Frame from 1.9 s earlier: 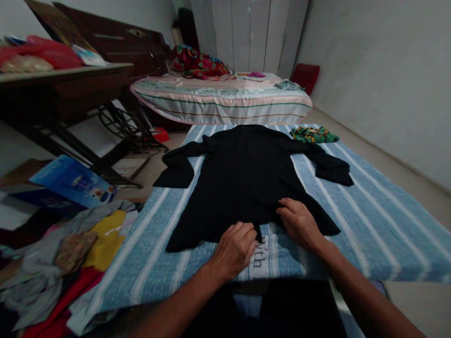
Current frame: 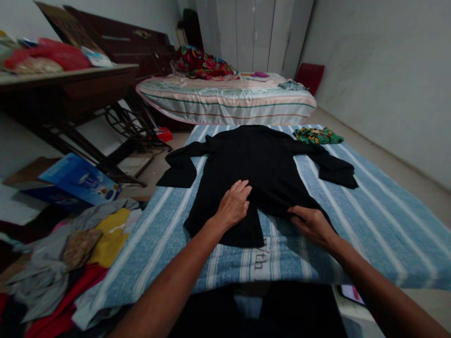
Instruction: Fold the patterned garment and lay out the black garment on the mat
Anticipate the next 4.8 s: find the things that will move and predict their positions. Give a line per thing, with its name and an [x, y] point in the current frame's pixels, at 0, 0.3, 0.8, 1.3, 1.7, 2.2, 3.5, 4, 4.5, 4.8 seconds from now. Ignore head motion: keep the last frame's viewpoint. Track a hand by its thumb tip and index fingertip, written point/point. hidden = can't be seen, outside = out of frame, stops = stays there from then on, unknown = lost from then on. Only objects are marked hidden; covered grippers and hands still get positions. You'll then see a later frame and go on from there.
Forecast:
left hand: [246, 203]/[252, 190] [246, 203]/[252, 189] [247, 202]/[251, 187] [252, 238]/[253, 222] [251, 237]/[253, 236] [240, 176]/[231, 186] [227, 234]/[230, 231] [196, 230]/[189, 221] [184, 230]/[181, 221] [189, 234]/[180, 221]
right hand: [293, 216]/[285, 214] [295, 211]/[287, 208] [294, 221]/[276, 215] [296, 207]/[280, 196] [291, 217]/[270, 213] [291, 207]/[275, 199] [292, 234]/[290, 225] [322, 222]/[316, 215] [312, 251]/[314, 252] [320, 259]/[316, 270]

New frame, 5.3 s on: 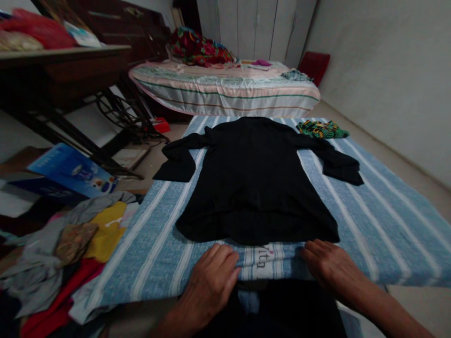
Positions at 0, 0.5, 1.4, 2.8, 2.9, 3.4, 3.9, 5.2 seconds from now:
left hand: [234, 269]/[239, 266] [241, 273]/[240, 276] [252, 270]/[256, 262] [243, 284]/[259, 251] [242, 284]/[259, 251] [240, 280]/[249, 262] [188, 232]/[177, 222] [160, 236]/[160, 221]
right hand: [312, 257]/[309, 266] [301, 262]/[301, 270] [271, 273]/[265, 249] [282, 277]/[277, 250] [283, 276]/[278, 251] [304, 261]/[299, 253] [306, 241]/[295, 234] [268, 247]/[256, 241]

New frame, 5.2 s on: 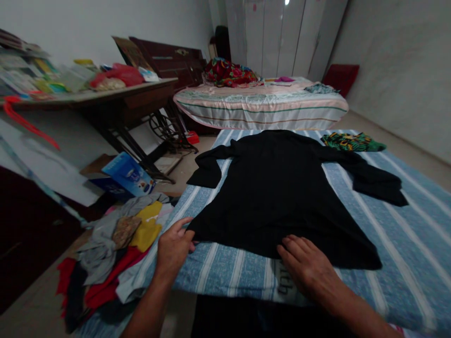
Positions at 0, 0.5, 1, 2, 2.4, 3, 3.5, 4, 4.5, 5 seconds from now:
left hand: [194, 230]/[193, 218] [186, 236]/[188, 219] [187, 234]/[185, 221] [186, 230]/[186, 225] [192, 233]/[190, 226] unknown
right hand: [291, 257]/[278, 249] [291, 257]/[279, 252] [313, 237]/[309, 227] [395, 258]/[384, 246] [393, 262]/[383, 249] [394, 273]/[377, 258] [359, 230]/[358, 235] [349, 222]/[353, 231] [317, 170]/[321, 177] [320, 168]/[321, 171]

